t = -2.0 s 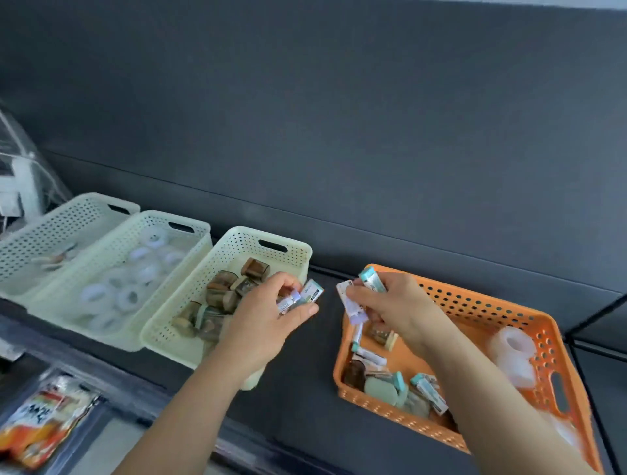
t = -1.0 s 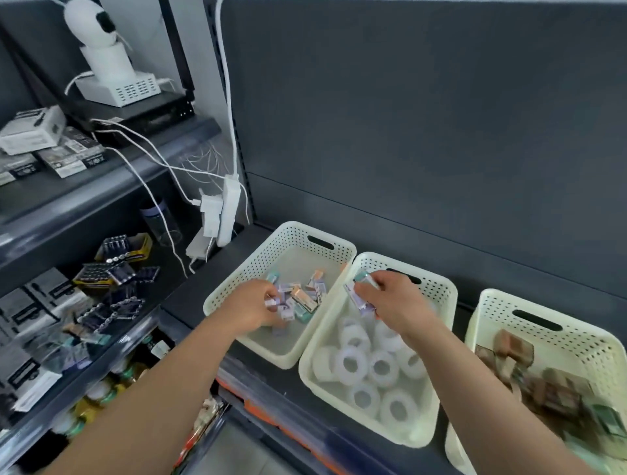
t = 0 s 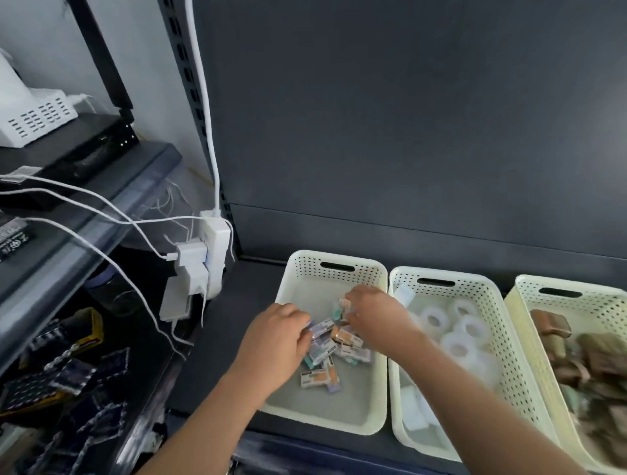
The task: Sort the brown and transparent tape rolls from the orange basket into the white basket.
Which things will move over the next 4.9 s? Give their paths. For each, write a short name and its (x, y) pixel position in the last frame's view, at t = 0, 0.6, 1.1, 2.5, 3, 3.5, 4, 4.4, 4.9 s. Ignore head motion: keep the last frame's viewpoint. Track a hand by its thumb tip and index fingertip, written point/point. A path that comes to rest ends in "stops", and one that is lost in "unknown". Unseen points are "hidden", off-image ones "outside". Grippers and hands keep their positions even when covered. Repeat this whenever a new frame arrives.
left hand: (314, 326)/(316, 316) (602, 405)/(598, 377) outside outside outside outside outside outside outside
right hand: (350, 312)/(349, 304) outside outside outside outside outside outside outside outside

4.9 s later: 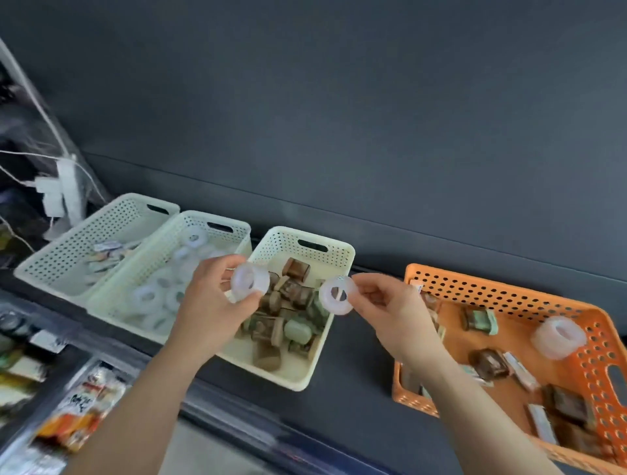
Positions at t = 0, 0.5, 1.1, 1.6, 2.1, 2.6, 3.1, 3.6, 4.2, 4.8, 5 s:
transparent tape roll: (250, 281) (144, 285) hidden hidden hidden hidden hidden hidden hidden hidden hidden
transparent tape roll: (338, 295) (208, 261) hidden hidden hidden hidden hidden hidden hidden hidden hidden
brown sharpener with beige cap: (426, 330) (426, 330) (426, 330) (426, 330) (435, 336) (410, 298) (278, 286) hidden hidden hidden hidden
dark brown sharpener: (489, 364) (489, 364) (489, 364) (489, 364) (486, 359) (465, 324) (345, 272) (333, 270) stops
brown sharpener with tan cap: (429, 305) (429, 305) (429, 305) (429, 305) (429, 305) (429, 305) (429, 305) (429, 305) (431, 309) (445, 331) (419, 324)
green sharpener: (480, 320) (480, 320) (480, 320) (480, 320) (480, 320) (480, 320) (480, 320) (480, 320) (474, 319) (481, 356) (483, 365)
left hand: (259, 295)/(251, 260) (159, 301)/(165, 272) (187, 252)/(197, 240) (418, 314)/(427, 303) (433, 338)/(450, 322) (419, 314)/(419, 275) (285, 296)/(287, 267) (299, 266)/(305, 253) (432, 319)/(441, 303) (468, 336)/(472, 318) (461, 320)/(463, 334)
right hand: (350, 292)/(347, 282) (215, 257)/(218, 248) (223, 262)/(230, 246) (472, 341)/(476, 319) (483, 363)/(478, 339) (461, 333)/(461, 307) (345, 283)/(347, 249) (342, 274)/(341, 254) (485, 324)/(479, 301) (492, 370)/(474, 329) (492, 381)/(472, 339)

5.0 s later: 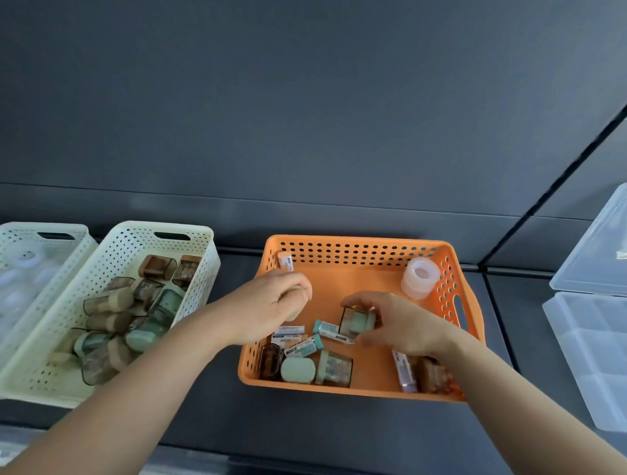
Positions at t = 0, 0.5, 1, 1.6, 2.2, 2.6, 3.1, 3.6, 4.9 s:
brown sharpener with tan cap: (268, 303) (175, 302) (85, 328) hidden hidden hidden hidden hidden hidden
green sharpener: (358, 322) (283, 286) (159, 320) hidden hidden hidden hidden hidden hidden
green sharpener with oval cap: (298, 369) (298, 369) (298, 369) (298, 369) (298, 369) (298, 369) (298, 369) (298, 369) (322, 326)
clear green sharpener: (334, 369) (334, 369) (334, 369) (334, 369) (334, 369) (334, 369) (334, 369) (334, 373) (351, 315)
dark brown oval sharpener: (271, 360) (271, 360) (271, 360) (271, 360) (271, 360) (271, 360) (271, 360) (271, 360) (294, 320)
clear brown sharpener with beige cap: (420, 342) (420, 342) (420, 342) (420, 342) (427, 347) (398, 314) (365, 278) stops
clear brown sharpener with brown cap: (433, 375) (433, 375) (433, 375) (433, 375) (425, 360) (421, 351) (367, 309) stops
left hand: (307, 289)/(315, 302) (203, 313)/(189, 271) (84, 344)/(93, 299) (199, 291)/(212, 270) (445, 379)/(454, 353) (423, 363)/(441, 341) (328, 339)/(340, 323) (300, 326)/(304, 321) (302, 325)/(315, 304)
right hand: (354, 340)/(338, 301) (275, 304)/(268, 266) (144, 330)/(144, 294) (286, 316)/(294, 288) (462, 350)/(461, 326) (468, 348)/(465, 326) (391, 355)/(379, 331) (328, 371)/(321, 344) (342, 313)/(333, 286)

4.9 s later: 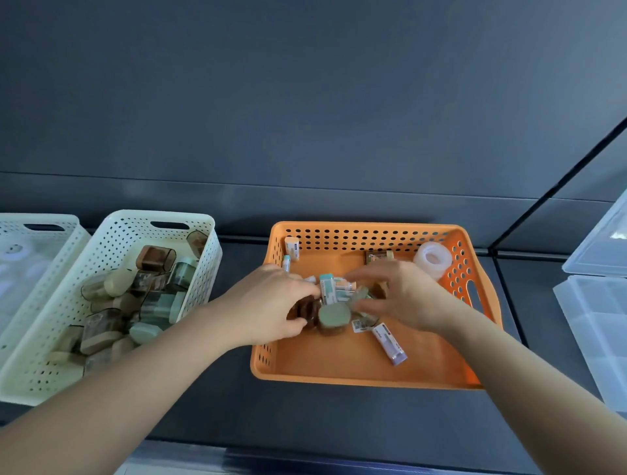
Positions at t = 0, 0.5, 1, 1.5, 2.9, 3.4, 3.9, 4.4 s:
green sharpener with oval cap: (334, 316) (338, 323) (316, 286) (93, 322) hidden hidden hidden hidden
clear green sharpener: (363, 305) (364, 308) (360, 290) (171, 290) hidden hidden hidden hidden
dark brown oval sharpener: (305, 311) (326, 307) hidden hidden hidden hidden hidden hidden
clear brown sharpener with beige cap: (379, 258) (379, 258) (379, 258) (379, 258) (379, 258) (385, 268) (287, 258) (110, 315)
clear brown sharpener with brown cap: (381, 298) (381, 298) (381, 298) (381, 298) (381, 298) (400, 296) (356, 272) (160, 305)
left hand: (313, 317)/(325, 294) (357, 335)/(338, 309) (313, 285)/(322, 273) (82, 312)/(96, 292) (303, 256)/(316, 240) (382, 275)/(387, 249) (290, 276)/(287, 234) (115, 321)/(121, 285)
right hand: (354, 303)/(344, 275) (360, 319)/(355, 282) (363, 306)/(358, 277) (179, 306)/(177, 273) (377, 298)/(383, 283) (394, 300)/(405, 279) (353, 286)/(356, 251) (157, 323)/(158, 277)

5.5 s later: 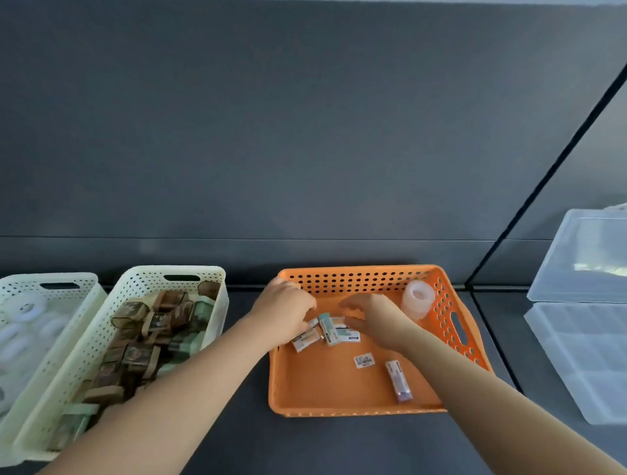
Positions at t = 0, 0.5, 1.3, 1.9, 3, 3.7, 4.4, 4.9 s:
orange eraser in white sleeve: (339, 322) (373, 314) (347, 319) (317, 311) outside outside hidden hidden
teal eraser in white sleeve: (347, 336) (347, 336) (347, 336) (300, 315) outside outside hidden hidden
teal eraser in white sleeve: (328, 329) (328, 329) (285, 326) (253, 338) outside outside hidden hidden
small white-sleeved eraser: hidden (330, 301) (274, 333) (237, 348) outside outside hidden hidden
left hand: (318, 316)/(319, 300) (333, 304)/(330, 302) (307, 324)/(296, 325) (269, 338)/(257, 347) outside outside outside (49, 419)/(93, 372)
right hand: (347, 320)/(339, 307) (375, 317)/(372, 315) (344, 327)/(345, 327) (296, 329)/(317, 333) outside outside outside (129, 455)/(173, 407)

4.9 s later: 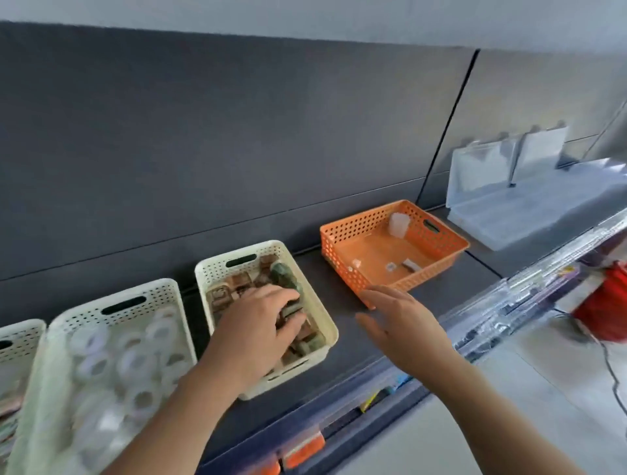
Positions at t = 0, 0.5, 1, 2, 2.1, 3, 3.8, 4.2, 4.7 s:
purple eraser in white sleeve: (412, 265) (412, 265) (418, 270) hidden hidden (385, 254) (386, 228) (297, 269) (81, 369)
orange eraser in white sleeve: (355, 264) (355, 264) (361, 262) (334, 265) (333, 268) hidden (351, 294) (210, 373) outside
orange eraser in white sleeve: (331, 244) (331, 244) (331, 244) (331, 246) (334, 244) (378, 251) (378, 245) (258, 348) (42, 429)
teal eraser in white sleeve: (341, 258) (341, 258) (341, 258) (341, 258) (341, 258) (358, 281) (344, 260) outside outside
left hand: (306, 307)/(304, 281) (375, 266)/(368, 256) (371, 255)/(368, 246) (352, 250)/(348, 246) (351, 252)/(345, 247) (374, 284)/(359, 266) (363, 235)/(361, 254) (180, 443)/(204, 449) outside
right hand: (355, 311)/(355, 286) (431, 256)/(428, 251) (409, 262)/(406, 256) (334, 241)/(328, 240) (336, 242)/(337, 246) (383, 249)/(373, 250) (377, 233)/(373, 233) (252, 328)/(252, 334) (39, 392)/(42, 392)

